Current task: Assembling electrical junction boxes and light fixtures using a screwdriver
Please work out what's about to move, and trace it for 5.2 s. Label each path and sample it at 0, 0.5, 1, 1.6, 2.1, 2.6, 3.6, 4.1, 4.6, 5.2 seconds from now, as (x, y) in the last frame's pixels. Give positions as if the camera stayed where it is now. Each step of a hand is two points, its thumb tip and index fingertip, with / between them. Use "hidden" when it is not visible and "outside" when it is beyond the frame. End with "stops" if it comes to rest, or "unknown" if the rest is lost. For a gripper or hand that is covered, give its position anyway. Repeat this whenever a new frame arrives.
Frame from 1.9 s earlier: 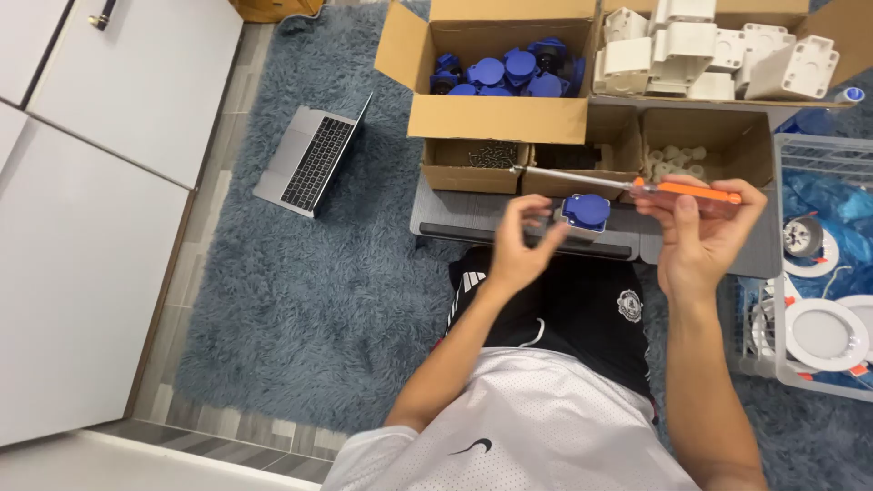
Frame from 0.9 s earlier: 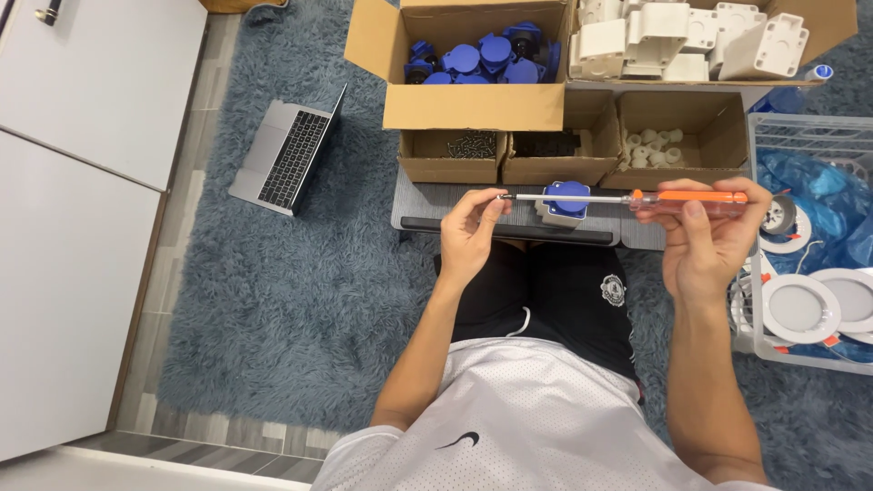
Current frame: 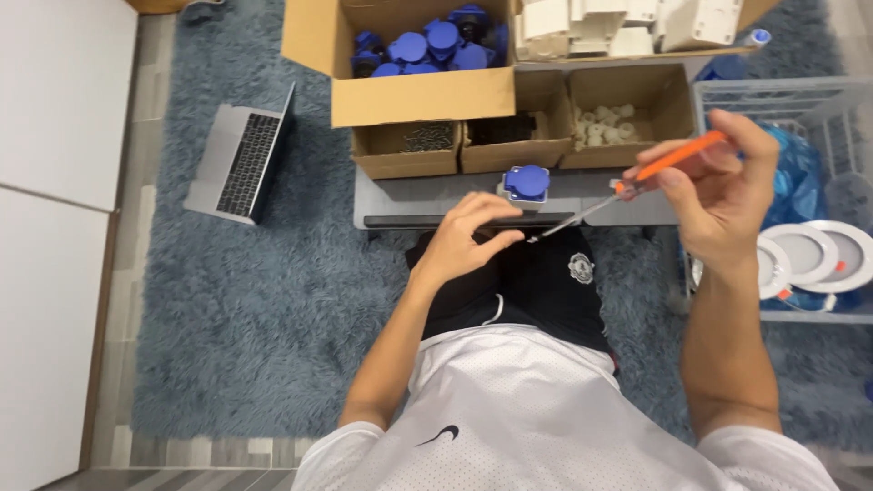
orange-handled screwdriver: (630, 184) (637, 139) (619, 136) (601, 135) (605, 136) (607, 134) (610, 132) (598, 150) (596, 137) (593, 144)
small metal screw: (532, 240) (548, 195) (543, 196) hidden hidden hidden hidden hidden hidden hidden
left hand: (519, 237)/(521, 215) (536, 212)/(536, 176) stops
right hand: (666, 171)/(710, 124) (662, 124)/(707, 78) (634, 123)/(671, 73) (594, 140)/(619, 78) (613, 143)/(624, 58) (582, 135)/(621, 84) (584, 122)/(631, 81) (619, 157)/(606, 85) (573, 133)/(611, 84) (610, 155)/(598, 86)

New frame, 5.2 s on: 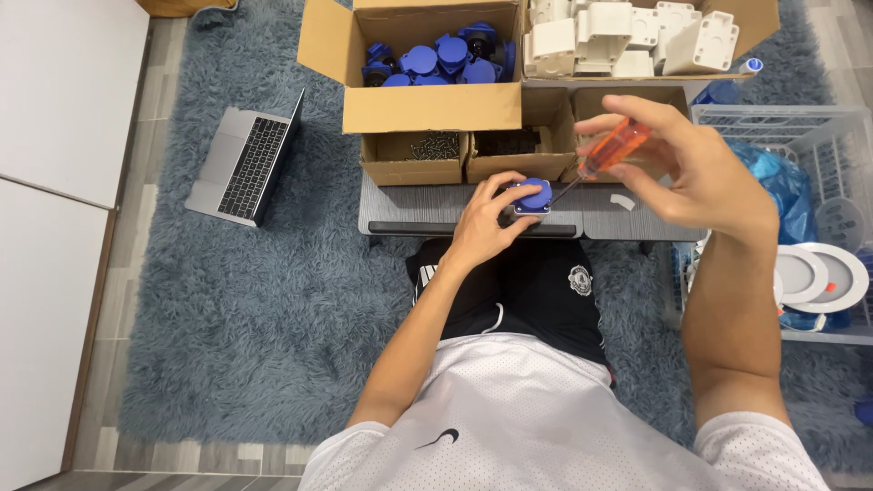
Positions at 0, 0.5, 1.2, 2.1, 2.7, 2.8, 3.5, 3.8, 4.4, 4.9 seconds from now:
right hand: (616, 169)/(607, 104) (576, 152)/(603, 117) (598, 165)/(599, 111) (599, 171)/(607, 105) (575, 159)/(605, 108) (569, 145)/(615, 108) (599, 164)/(601, 102) (580, 146)/(611, 104) (597, 161)/(583, 105) (565, 152)/(611, 99)

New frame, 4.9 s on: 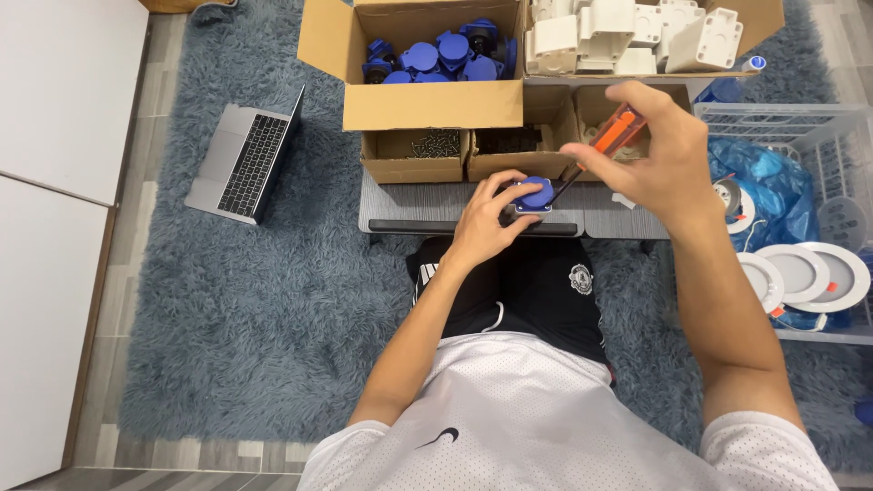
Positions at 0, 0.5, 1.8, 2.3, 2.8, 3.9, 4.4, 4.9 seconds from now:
orange-handled screwdriver: (600, 147) (604, 165) (655, 193) (637, 202) (628, 199) stops
left hand: (537, 218)/(540, 188) (538, 220)/(541, 189) (538, 217)/(535, 180) (557, 225)/(520, 176) (545, 221)/(520, 180) (519, 210)/(512, 168) (516, 206)/(512, 170) (524, 233)/(509, 166)
right hand: (567, 149)/(614, 96) (606, 149)/(629, 106) (708, 183)/(729, 175) (668, 202)/(682, 191) (651, 207)/(660, 196) (523, 213)/(535, 171) (518, 221)/(529, 172) (528, 217)/(534, 169)

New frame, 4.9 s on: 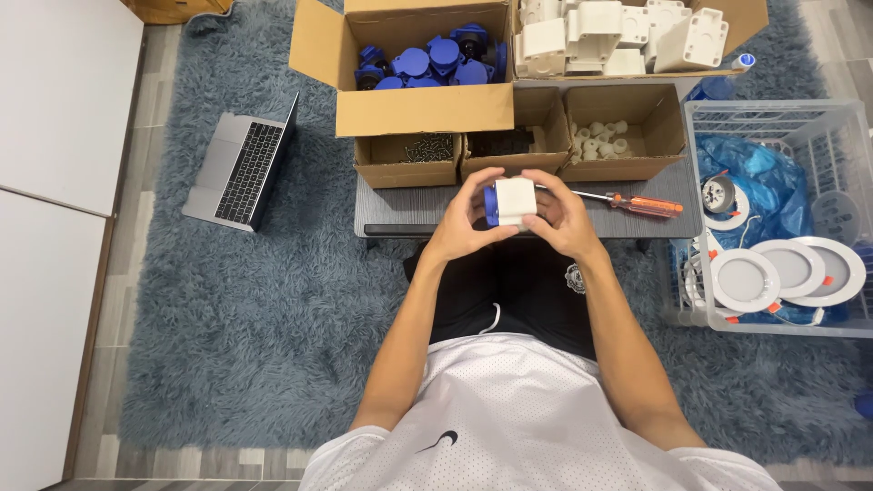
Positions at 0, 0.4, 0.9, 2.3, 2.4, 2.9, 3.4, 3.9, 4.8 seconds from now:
left hand: (518, 234)/(501, 168) (514, 217)/(503, 170) (514, 216)/(505, 175) (505, 200)/(504, 178) (504, 201)/(503, 176) (506, 207)/(498, 164) (514, 222)/(499, 171) (520, 229)/(507, 179) (517, 230)/(509, 182)
right hand: (522, 219)/(526, 171) (524, 221)/(528, 165) (518, 230)/(523, 180) (518, 223)/(529, 178) (516, 221)/(528, 172) (513, 221)/(523, 177) (531, 198)/(519, 174) (535, 209)/(530, 172) (530, 209)/(530, 175)

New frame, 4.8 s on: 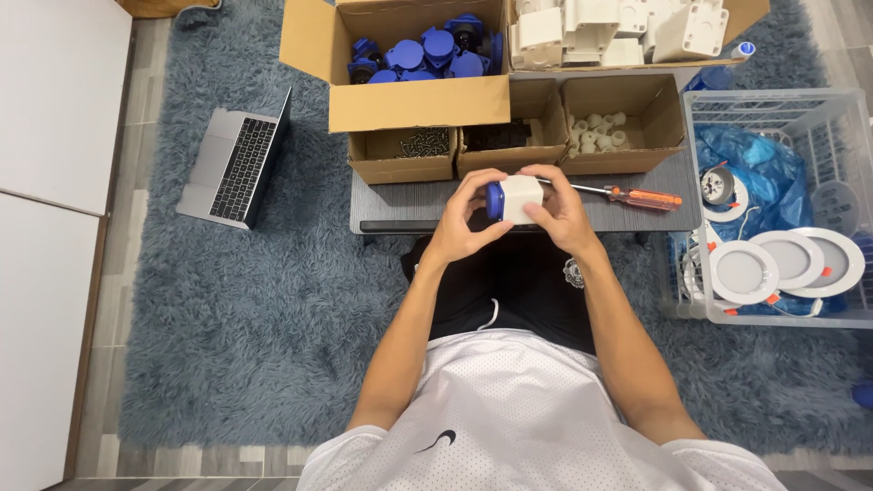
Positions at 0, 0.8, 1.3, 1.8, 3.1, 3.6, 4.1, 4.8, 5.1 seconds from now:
white junction box with blue cap: (516, 200) (544, 217) (800, 200) (718, 208) (713, 227) stops
blue socket with black core: hidden hidden hidden hidden hidden (440, 43) (420, 56) (504, 200) (503, 200)
left hand: (514, 226)/(506, 177) (509, 211)/(511, 173) (507, 203)/(518, 184) (506, 202)/(520, 187) (482, 116)/(489, 109) (443, 54)/(445, 25) (443, 74)/(423, 43) (504, 221)/(496, 188) (501, 221)/(494, 188)
right hand: (528, 204)/(527, 169) (538, 244)/(557, 181) (775, 205)/(854, 185) (702, 238)/(709, 200) (551, 209)/(541, 218) (527, 215)/(515, 222) (553, 153)/(534, 150) (516, 133)/(525, 132) (523, 129)/(527, 119)

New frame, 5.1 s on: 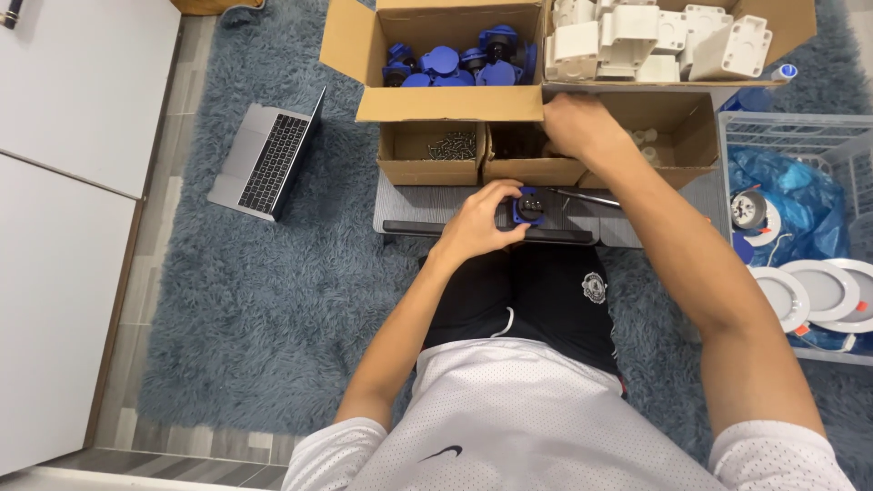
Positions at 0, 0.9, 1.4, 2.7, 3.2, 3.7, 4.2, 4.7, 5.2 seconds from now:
black rubber gasket: hidden (620, 123) (568, 174) (538, 207) stops
left hand: (524, 228)/(520, 195) (529, 224)/(524, 195) (526, 227)/(526, 195) (525, 212)/(532, 206) (524, 214)/(530, 212) (523, 214)/(528, 213) (524, 212)/(529, 210) (525, 219)/(531, 217) (524, 221)/(526, 219)
right hand: (552, 139)/(556, 129) (589, 123)/(590, 117) (594, 169)/(589, 163) (548, 215)/(546, 213) stops

